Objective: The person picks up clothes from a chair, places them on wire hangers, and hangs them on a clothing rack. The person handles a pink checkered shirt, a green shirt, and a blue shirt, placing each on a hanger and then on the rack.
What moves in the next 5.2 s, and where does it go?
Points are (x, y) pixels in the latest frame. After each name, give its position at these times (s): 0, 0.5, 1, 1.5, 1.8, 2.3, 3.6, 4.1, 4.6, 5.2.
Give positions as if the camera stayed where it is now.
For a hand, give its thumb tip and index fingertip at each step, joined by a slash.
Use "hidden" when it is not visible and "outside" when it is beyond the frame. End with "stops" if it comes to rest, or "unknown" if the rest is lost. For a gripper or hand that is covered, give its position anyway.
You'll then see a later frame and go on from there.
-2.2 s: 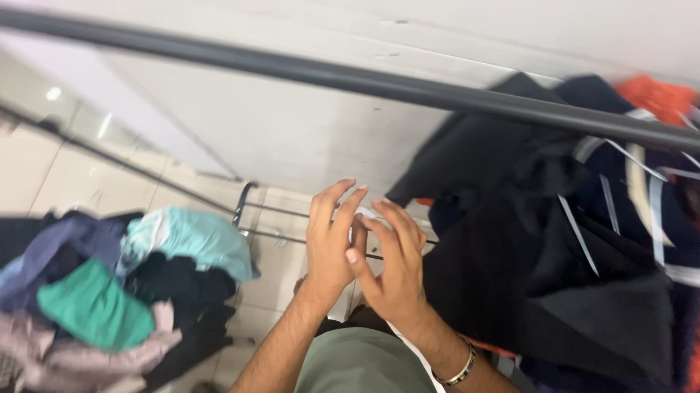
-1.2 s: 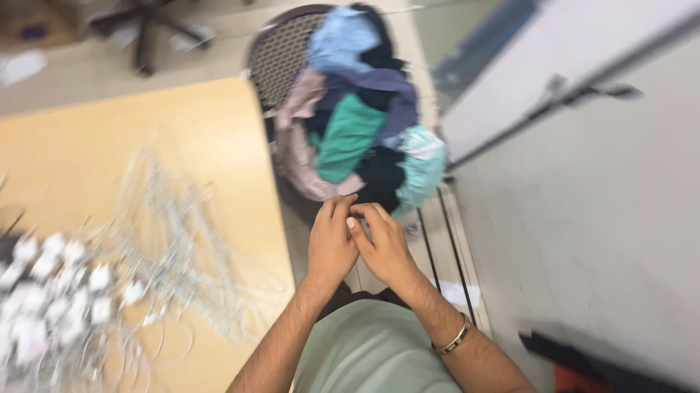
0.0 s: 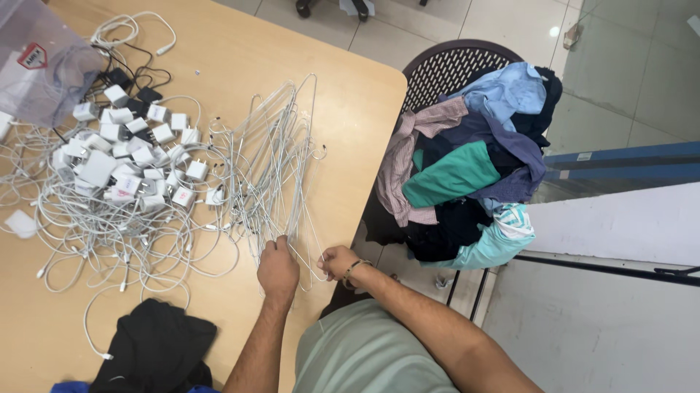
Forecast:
pink checkered shirt: (402, 158) (402, 158) (402, 158) (402, 158) (402, 158) (402, 158) (402, 158) (402, 158) (421, 119) (416, 129)
silver wire hanger: (306, 218) (331, 218) (344, 212) (381, 204) (393, 199) (420, 199) (484, 242) (500, 182) (488, 199) (483, 191)
silver wire hanger: hidden hidden (310, 209) (331, 224) (339, 225) (290, 177) stops
bunch of wire hangers: (268, 169) (278, 172) (241, 137) stops
left hand: (285, 253)/(283, 239) (284, 252)/(278, 234) (307, 243)/(292, 225) (325, 263)/(311, 232) (352, 280)/(353, 248) (298, 243)/(296, 219) (482, 265)/(497, 241) (449, 162)/(450, 143) (411, 126)/(407, 125) (407, 140)/(392, 120)
right hand: (318, 264)/(320, 267) (384, 256)/(378, 261) (396, 253)/(389, 259) (410, 256)/(404, 259) (420, 256)/(412, 259) (444, 260)/(437, 261) (491, 229)/(476, 226) (499, 194)/(489, 195) (484, 209)/(475, 210) (471, 206)/(468, 208)

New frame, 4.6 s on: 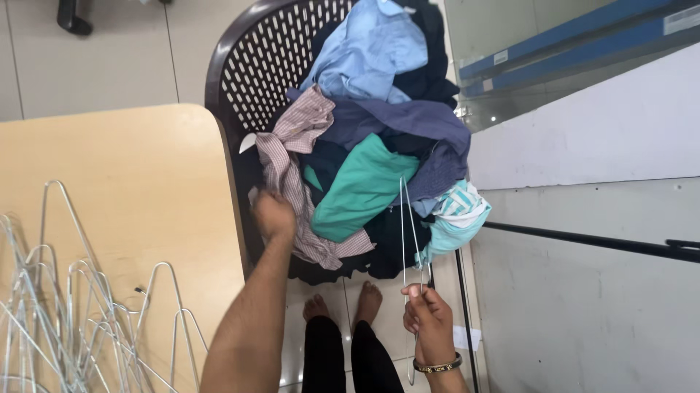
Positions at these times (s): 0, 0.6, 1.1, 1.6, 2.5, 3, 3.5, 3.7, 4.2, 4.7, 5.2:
pink checkered shirt: (288, 175) (291, 180) (299, 189) (364, 235) (502, 363) (473, 358) (463, 376) (447, 386) (435, 356) (491, 359) (415, 378)
silver wire hanger: (412, 267) (401, 265) (388, 253) (411, 252) hidden outside outside outside outside outside hidden
left hand: (278, 196)/(274, 195) (289, 203)/(255, 193) (325, 211)/(317, 208) (456, 363)/(456, 355) outside outside unknown
right hand: (414, 289)/(405, 292) (397, 298)/(395, 300) (378, 291)/(383, 290) (427, 366)/(442, 316) unknown

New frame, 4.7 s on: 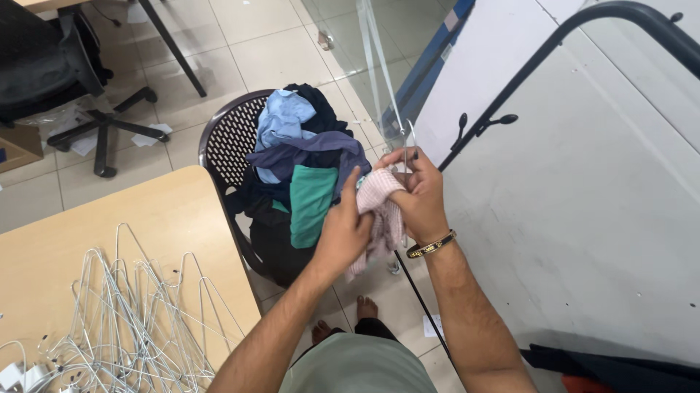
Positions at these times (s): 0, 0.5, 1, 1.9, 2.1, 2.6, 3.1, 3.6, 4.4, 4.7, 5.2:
pink checkered shirt: (377, 213) (348, 247) (364, 231) (348, 240) (344, 235) (322, 226) (305, 228) (312, 216) (345, 207) (351, 217) (345, 218)
silver wire hanger: (392, 126) (431, 165) (467, 213) (411, 178) (401, 176) (387, 181) (439, 187) (347, 202) (386, 220) (368, 224) (386, 181)
left hand: (371, 218)/(351, 167) (365, 187)/(362, 165) (384, 283)/(408, 211) (374, 206)/(381, 201) (362, 195)/(372, 186) (330, 198)/(343, 177) (297, 199)/(354, 145) (307, 210)/(357, 136) (291, 163)/(286, 150) (351, 179)/(358, 162) (369, 171)/(373, 136)
right hand: (386, 186)/(391, 159) (480, 213)/(457, 226) (492, 198)/(451, 229) (491, 249)/(469, 197) (465, 261)/(433, 205) (400, 218)/(388, 210) (415, 212)/(403, 209) (372, 209)/(371, 201) (413, 231)/(413, 227) (397, 235)/(399, 236) (385, 189)/(396, 181)

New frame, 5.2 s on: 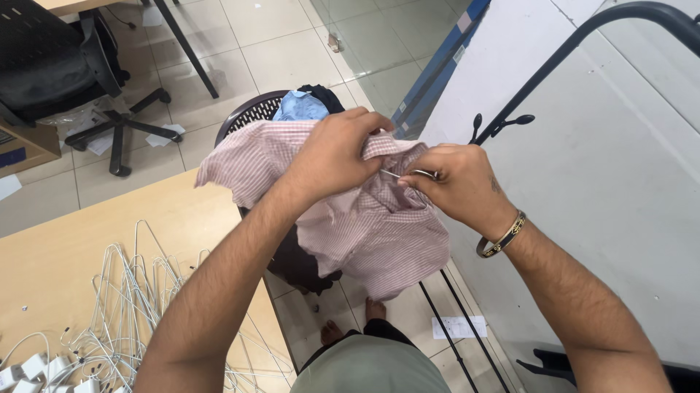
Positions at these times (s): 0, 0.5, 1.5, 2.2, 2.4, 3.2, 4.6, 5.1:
pink checkered shirt: (361, 213) (397, 217) (400, 182) (389, 190) (386, 187) (445, 216) outside outside
silver wire hanger: (402, 177) (432, 169) (407, 138) (402, 133) (405, 133) (470, 168) outside outside
left hand: (386, 166)/(391, 131) (336, 188)/(385, 151) (350, 135)/(345, 132) (344, 151)/(344, 144) (347, 146)/(345, 141) (397, 170)/(394, 163) outside outside
right hand: (401, 185)/(412, 176) (419, 174)/(425, 167) (435, 176)/(439, 185) (357, 251)/(365, 244) (449, 208)/(453, 213) (491, 188)/(502, 184) outside outside

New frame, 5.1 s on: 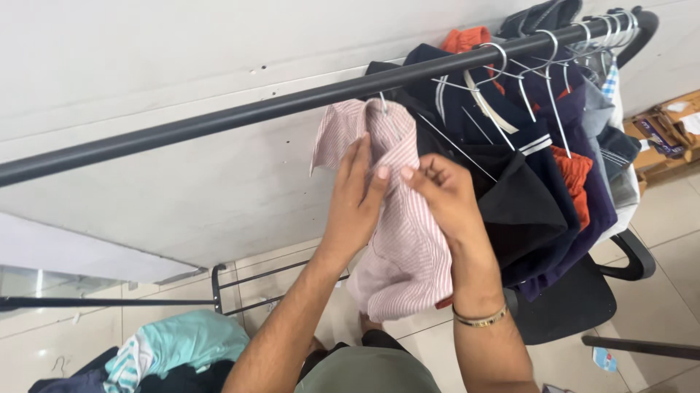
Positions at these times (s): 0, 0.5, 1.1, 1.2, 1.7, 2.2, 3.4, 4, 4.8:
pink checkered shirt: (394, 218) (437, 177) (456, 168) (457, 169) (487, 150) (511, 145) (490, 142) (427, 214) (427, 214)
silver wire hanger: (383, 109) (428, 55) (479, 80) (482, 82) (478, 72) (519, 56) (527, 63) hidden hidden
bunch of dark and orange clothes: (520, 169) (520, 169) (520, 169) (520, 169) (569, 146) (583, 137) (582, 114) (526, 228) hidden
left hand: (384, 171)/(365, 138) (433, 152)/(408, 112) (471, 162)/(445, 116) (471, 163)/(446, 120) (480, 101)/(427, 64) (532, 86)/(476, 50) (503, 109)/(455, 80) (296, 258)/(256, 238) outside
right hand: (405, 172)/(407, 176) (453, 129)/(448, 138) (481, 154)/(479, 155) (482, 159)/(483, 157) outside (618, 117)/(637, 80) (523, 194)/(581, 140) (259, 316)/(254, 261) outside

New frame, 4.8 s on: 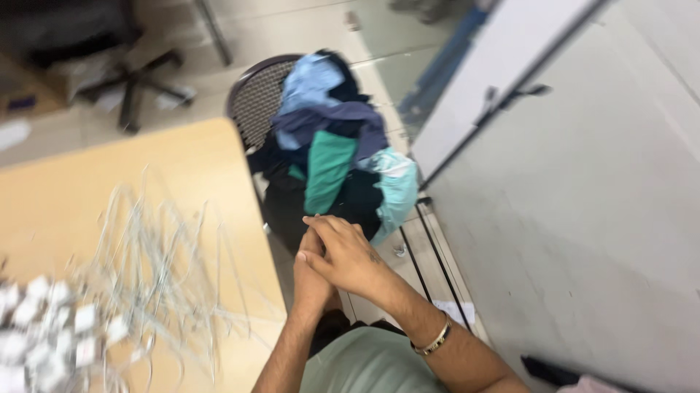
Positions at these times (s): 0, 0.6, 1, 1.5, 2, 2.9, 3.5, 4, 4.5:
silver wire hanger: hidden (237, 255) (251, 256) (241, 258) (242, 267) (246, 270) (242, 268) (247, 267) (248, 268)
bunch of wire hangers: (159, 273) (159, 273) (159, 273) (157, 243) (130, 272) (162, 270) (149, 271) (153, 271) (155, 271)
left hand: (339, 240)/(323, 218) (249, 318)/(239, 314) (227, 319)/(215, 314) (201, 286)/(184, 278) (149, 329)/(151, 325) (223, 331)/(228, 337) (194, 311)/(207, 334) (205, 296)/(221, 316) (199, 304)/(211, 316)
right hand: (303, 256)/(308, 217) (254, 299)/(248, 275) (271, 280)/(274, 280) (265, 288)/(272, 277) (261, 287)/(265, 277) (267, 313)/(272, 303) (263, 317)/(268, 314) (271, 314)/(275, 313) (272, 315)/(276, 314)

